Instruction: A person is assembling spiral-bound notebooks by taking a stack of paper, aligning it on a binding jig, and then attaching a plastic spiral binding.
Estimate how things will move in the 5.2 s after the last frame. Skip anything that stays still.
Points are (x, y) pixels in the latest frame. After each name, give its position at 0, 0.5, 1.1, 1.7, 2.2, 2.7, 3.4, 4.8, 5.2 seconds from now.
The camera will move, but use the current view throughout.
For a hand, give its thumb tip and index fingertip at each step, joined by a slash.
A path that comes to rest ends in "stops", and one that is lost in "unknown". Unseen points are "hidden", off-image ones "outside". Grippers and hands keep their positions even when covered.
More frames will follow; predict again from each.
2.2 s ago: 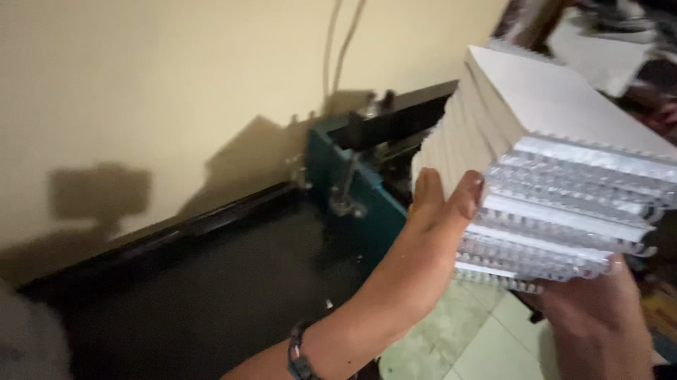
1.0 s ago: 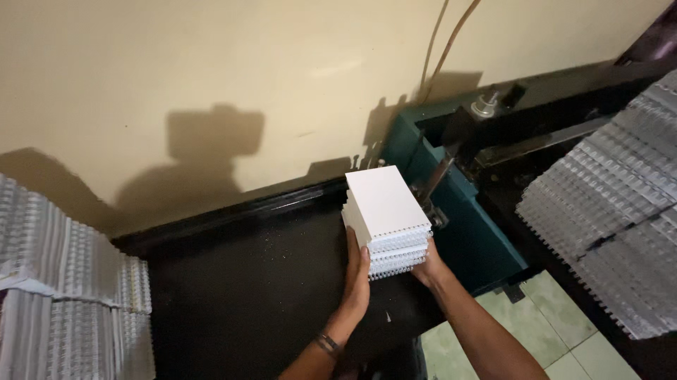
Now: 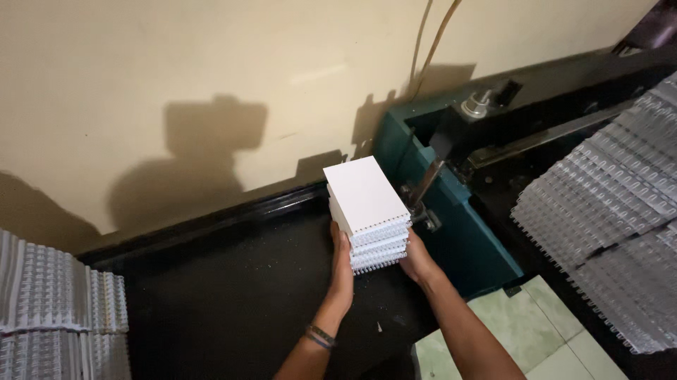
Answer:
stack of white spiral notebooks: (638, 285) (638, 285) (638, 285) (638, 285) outside outside outside outside outside
left hand: (343, 229)/(341, 222) (339, 231)/(327, 218) (378, 300)/(377, 286) (637, 375)/(598, 308) outside/(605, 309) outside/(599, 318) (587, 341)/(542, 303) outside/(562, 373) unknown
right hand: (402, 222)/(387, 223) (431, 233)/(413, 227) (450, 300)/(446, 289) outside outside outside outside unknown

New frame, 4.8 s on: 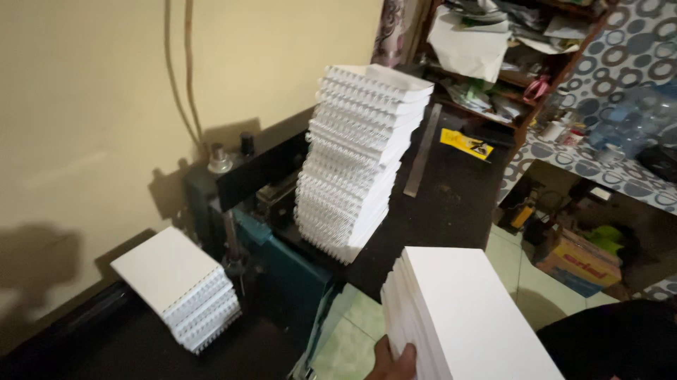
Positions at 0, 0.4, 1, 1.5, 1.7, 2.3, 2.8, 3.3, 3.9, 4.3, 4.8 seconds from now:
stack of white spiral notebooks: (460, 322) (390, 343) (272, 379) (244, 359) (247, 358) (234, 365) stops
spiral notebook with yellow cover and white back: hidden hidden hidden hidden hidden (262, 340) (250, 344) outside outside outside outside

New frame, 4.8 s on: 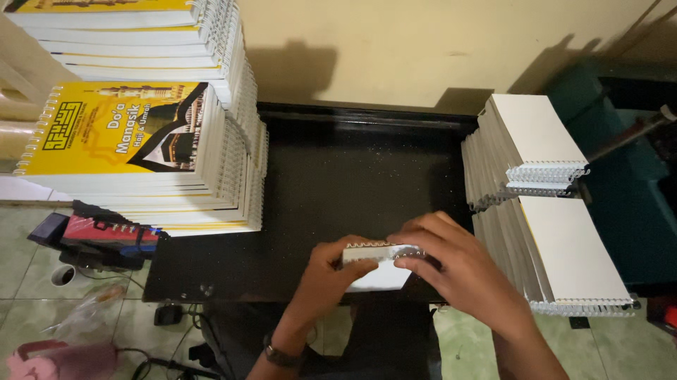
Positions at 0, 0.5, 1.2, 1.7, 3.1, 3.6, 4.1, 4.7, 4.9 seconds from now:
spiral notebook with yellow cover and white back: (381, 264) (385, 227) (367, 216) (368, 192) (371, 161) (370, 162) (372, 161) (372, 163) (368, 208)
left hand: (377, 269)/(381, 257) (362, 252)/(356, 225) (361, 263)/(329, 218) (360, 234)/(343, 193) (364, 194)/(345, 158) (363, 194)/(341, 157) (363, 195)/(340, 156) (364, 195)/(337, 158) (346, 197)/(333, 186)
right hand: (398, 267)/(390, 248) (400, 191)/(394, 180) (387, 246)/(397, 225) (372, 240)/(397, 200) (378, 198)/(397, 169) (378, 198)/(397, 170) (377, 196)/(397, 168) (383, 200)/(395, 175) (400, 201)/(402, 200)

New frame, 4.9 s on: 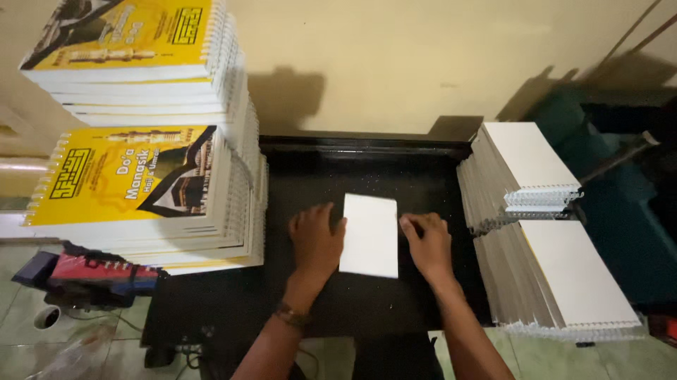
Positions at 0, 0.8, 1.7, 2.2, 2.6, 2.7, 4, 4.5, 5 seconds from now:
spiral notebook with yellow cover and white back: (370, 235) (386, 264) (373, 250) (364, 255) (383, 261) (384, 261) (387, 305) (282, 256) (111, 154)
left hand: (350, 226)/(335, 215) (363, 272)/(357, 246) (361, 286)/(347, 262) (340, 281)/(326, 246) (358, 270)/(357, 253) (358, 270)/(355, 257) (365, 305)/(363, 272) (192, 284)/(190, 256) outside/(8, 156)
right hand: (403, 227)/(404, 226) (400, 281)/(393, 274) (426, 251)/(428, 230) (411, 261)/(414, 234) (414, 274)/(410, 257) (416, 271)/(415, 254) (382, 270)/(371, 238) (413, 245)/(375, 221) (206, 157)/(210, 118)

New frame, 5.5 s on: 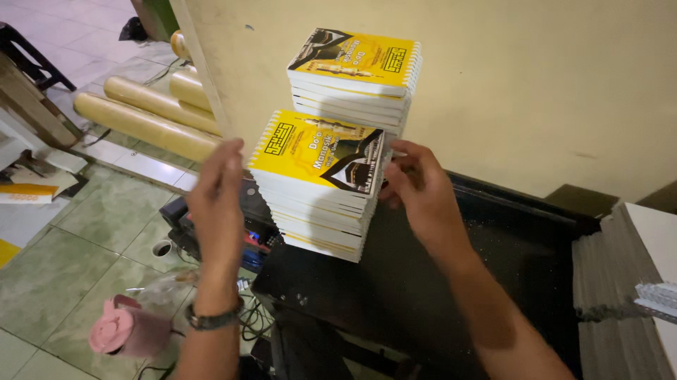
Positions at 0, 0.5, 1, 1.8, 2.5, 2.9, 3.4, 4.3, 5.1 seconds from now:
white spiral notebook: (667, 348) (667, 348) (667, 348) (667, 348) outside outside (593, 319) (475, 311) (473, 290)
left hand: (237, 160)/(241, 142) (260, 176)/(250, 155) (256, 173)/(244, 157) (244, 193)/(228, 173) (424, 325)/(434, 316) (420, 326)/(429, 315) (446, 324)/(457, 313) (458, 312)/(463, 296) (440, 304)/(438, 285)
right hand: (386, 170)/(393, 149) (363, 199)/(383, 151) (361, 202)/(381, 156) (390, 225)/(390, 189) outside outside outside/(665, 353) (510, 326)/(499, 302) (498, 263)/(498, 255)

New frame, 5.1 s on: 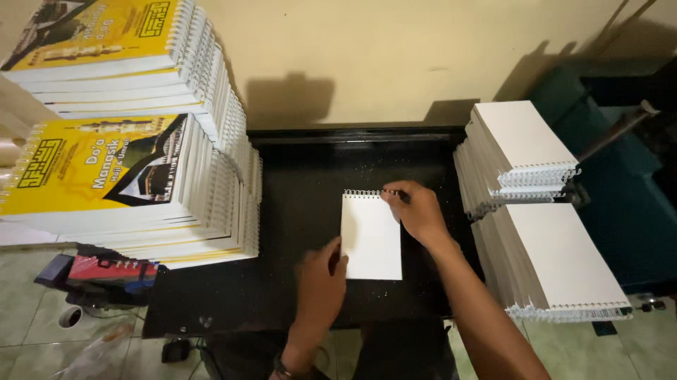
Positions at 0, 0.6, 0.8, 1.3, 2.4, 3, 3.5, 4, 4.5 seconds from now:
white spiral notebook: (371, 235) (363, 229) (361, 206) (357, 174) (360, 171) (362, 169) (363, 166) (363, 170) (362, 172)
left hand: (344, 262)/(341, 243) (359, 276)/(336, 238) (358, 249)/(339, 213) (357, 209)/(333, 176) (356, 212)/(333, 179) stops
right hand: (386, 201)/(386, 193) (371, 280)/(389, 238) (368, 255)/(391, 216) (364, 216)/(384, 181) stops

